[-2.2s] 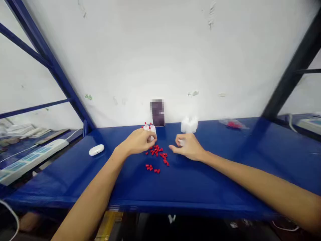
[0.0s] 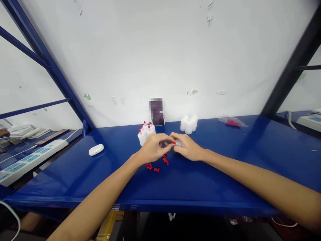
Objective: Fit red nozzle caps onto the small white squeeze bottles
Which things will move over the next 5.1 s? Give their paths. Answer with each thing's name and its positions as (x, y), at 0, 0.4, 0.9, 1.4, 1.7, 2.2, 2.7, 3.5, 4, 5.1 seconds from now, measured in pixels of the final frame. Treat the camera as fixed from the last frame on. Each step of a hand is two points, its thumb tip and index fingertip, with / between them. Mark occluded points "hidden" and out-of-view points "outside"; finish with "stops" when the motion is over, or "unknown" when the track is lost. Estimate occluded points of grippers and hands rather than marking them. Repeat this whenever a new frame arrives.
small white squeeze bottle: (178, 143) (165, 141) (152, 139) (151, 143) (151, 141) hidden hidden (151, 142) stops
small white squeeze bottle: hidden hidden hidden hidden (179, 143) (177, 144) (177, 143) (179, 146) (172, 140) (148, 135)
red nozzle cap: (174, 143) (162, 140) (151, 136) (150, 140) (150, 140) hidden hidden (149, 137) stops
red nozzle cap: hidden hidden hidden hidden hidden hidden (163, 136) (167, 135) (170, 134) hidden
left hand: (173, 145)/(175, 143) (174, 146)/(177, 146) (150, 137)/(149, 138) (150, 141)/(152, 139) (150, 141)/(149, 138) (153, 143)/(158, 143) (162, 139)/(164, 138) (178, 143)/(177, 144) (170, 135)/(169, 136) (154, 136)/(154, 133)
right hand: (173, 146)/(172, 145) (171, 142)/(173, 146) (172, 137)/(171, 140) (171, 140)/(171, 143) (171, 144)/(172, 147) (172, 146)/(172, 149) (171, 145)/(171, 147) (174, 139)/(170, 138) (172, 136)/(169, 137) (182, 140)/(178, 143)

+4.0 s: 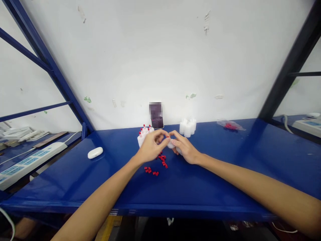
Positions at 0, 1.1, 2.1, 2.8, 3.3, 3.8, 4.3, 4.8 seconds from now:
small white squeeze bottle: (171, 144) (147, 139) hidden hidden hidden hidden hidden hidden
small white squeeze bottle: hidden (184, 148) (175, 146) (174, 148) (163, 146) (153, 144) (144, 143) (144, 142)
red nozzle cap: hidden hidden (173, 143) (169, 146) (160, 142) (153, 137) (145, 134) (148, 135)
left hand: (169, 139)/(169, 140) (154, 139)/(153, 137) (172, 144)/(172, 143) (170, 147)/(172, 146) (171, 148)/(175, 146) (171, 145)/(173, 145) (146, 135)/(147, 135) (148, 135)/(149, 133)
right hand: (171, 140)/(168, 141) (181, 144)/(177, 146) (171, 150)/(166, 139) (167, 152)/(165, 151) (172, 144)/(175, 154) (172, 144)/(172, 142) (184, 130)/(182, 132) (198, 118)/(197, 111)

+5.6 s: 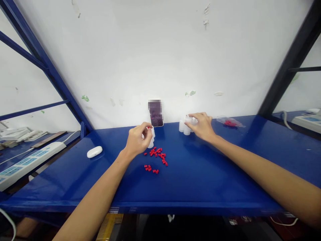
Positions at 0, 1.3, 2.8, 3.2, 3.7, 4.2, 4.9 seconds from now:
small white squeeze bottle: (189, 120) (183, 133) (201, 149) (200, 144) (198, 147) (199, 147) (198, 145)
small white squeeze bottle: hidden hidden (189, 136) (190, 135) (190, 135) (190, 134) (185, 128)
left hand: (150, 130)/(152, 130) (159, 142)/(160, 143) (183, 142)/(186, 136) (193, 147)/(189, 150) (185, 138)/(184, 130) (195, 138)/(188, 132) (188, 126)/(181, 132)
right hand: (186, 122)/(187, 118) (180, 133)/(179, 129) (200, 153)/(197, 148) (200, 149)/(196, 142) (197, 151)/(194, 144) (198, 149)/(196, 142) (196, 148)/(194, 141)

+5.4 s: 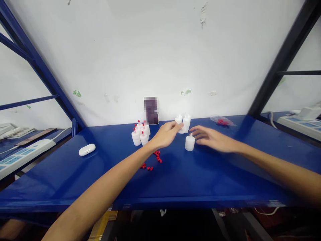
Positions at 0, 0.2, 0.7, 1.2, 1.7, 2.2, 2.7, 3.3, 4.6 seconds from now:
small white squeeze bottle: (190, 143) (190, 143) (190, 143) (190, 143) (190, 143) (181, 141) (176, 144) (179, 146) (180, 146)
small white squeeze bottle: (182, 129) (185, 128) (192, 132) (200, 129) (192, 128) (179, 129) (175, 133) hidden (142, 129)
red nozzle cap: hidden hidden hidden hidden hidden hidden hidden (175, 129) (139, 122)
left hand: (184, 123)/(178, 133) (185, 121)/(184, 131) (191, 125)/(185, 139) (180, 126)/(180, 136) (156, 129)/(158, 137) (157, 124)/(167, 125) (177, 126)/(177, 122) (177, 133)/(179, 124) (139, 126)/(140, 126)
right hand: (196, 141)/(189, 132) (196, 133)/(189, 129) (193, 134)/(191, 133) (198, 130)/(195, 128) (192, 132)/(195, 128) (181, 133)/(179, 133) (176, 137)/(173, 136) (175, 128)/(174, 139) (179, 130)/(178, 144)

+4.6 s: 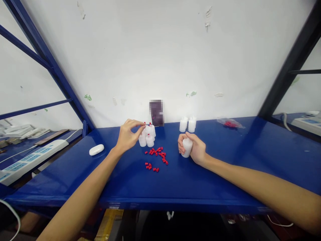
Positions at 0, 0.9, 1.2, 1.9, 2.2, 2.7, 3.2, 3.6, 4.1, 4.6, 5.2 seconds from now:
small white squeeze bottle: (187, 148) (184, 145) (181, 146) (168, 132) (165, 131) (173, 130) (183, 144) (184, 148) (185, 149) (182, 147) (181, 147)
small white squeeze bottle: hidden hidden hidden hidden hidden hidden hidden hidden (178, 143) (143, 147) (142, 148)
red nozzle cap: hidden hidden hidden hidden hidden (128, 131) (154, 134) (176, 136) (157, 139) (142, 142) hidden
left hand: (145, 128)/(146, 128) (141, 140)/(144, 139) (143, 149)/(145, 150) (138, 136)/(137, 136) (132, 132)/(131, 134) (126, 130)/(131, 137) (177, 129)/(176, 128) (180, 138)/(179, 137) (181, 146)/(182, 146) (146, 144)/(144, 145) (143, 147)/(139, 153)
right hand: (185, 132)/(184, 146) (178, 136)/(176, 143) (175, 139)/(174, 145) (158, 123)/(158, 129) (154, 123)/(156, 130) (163, 120)/(160, 127) (177, 131)/(173, 141) (177, 132)/(178, 150) (175, 141)/(185, 153) (175, 138)/(175, 146) (176, 141)/(175, 151)

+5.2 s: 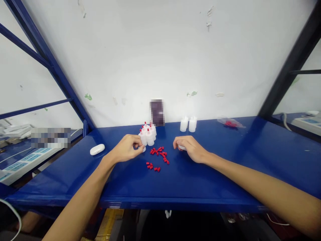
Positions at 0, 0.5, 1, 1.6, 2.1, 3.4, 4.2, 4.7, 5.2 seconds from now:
small white squeeze bottle: hidden hidden (177, 145) (169, 143) (162, 141) (143, 139) hidden hidden hidden
red nozzle cap: hidden (152, 152) (168, 140) (174, 142) (158, 135) hidden hidden hidden hidden
red nozzle cap: hidden hidden hidden hidden hidden (153, 149) (178, 136) hidden hidden
left hand: (144, 146)/(140, 152) (150, 153)/(151, 153) (170, 143)/(168, 143) (180, 145)/(179, 143) (159, 139)/(159, 139) (149, 150)/(152, 150) (179, 137)/(176, 138) (184, 137)/(180, 138) (182, 144)/(183, 147)
right hand: (177, 140)/(176, 150) (174, 140)/(172, 146) (175, 138)/(176, 152) (174, 140)/(181, 153) (173, 142)/(179, 151) (175, 140)/(175, 146) (179, 134)/(175, 148) (178, 134)/(179, 149) (177, 139)/(176, 140)

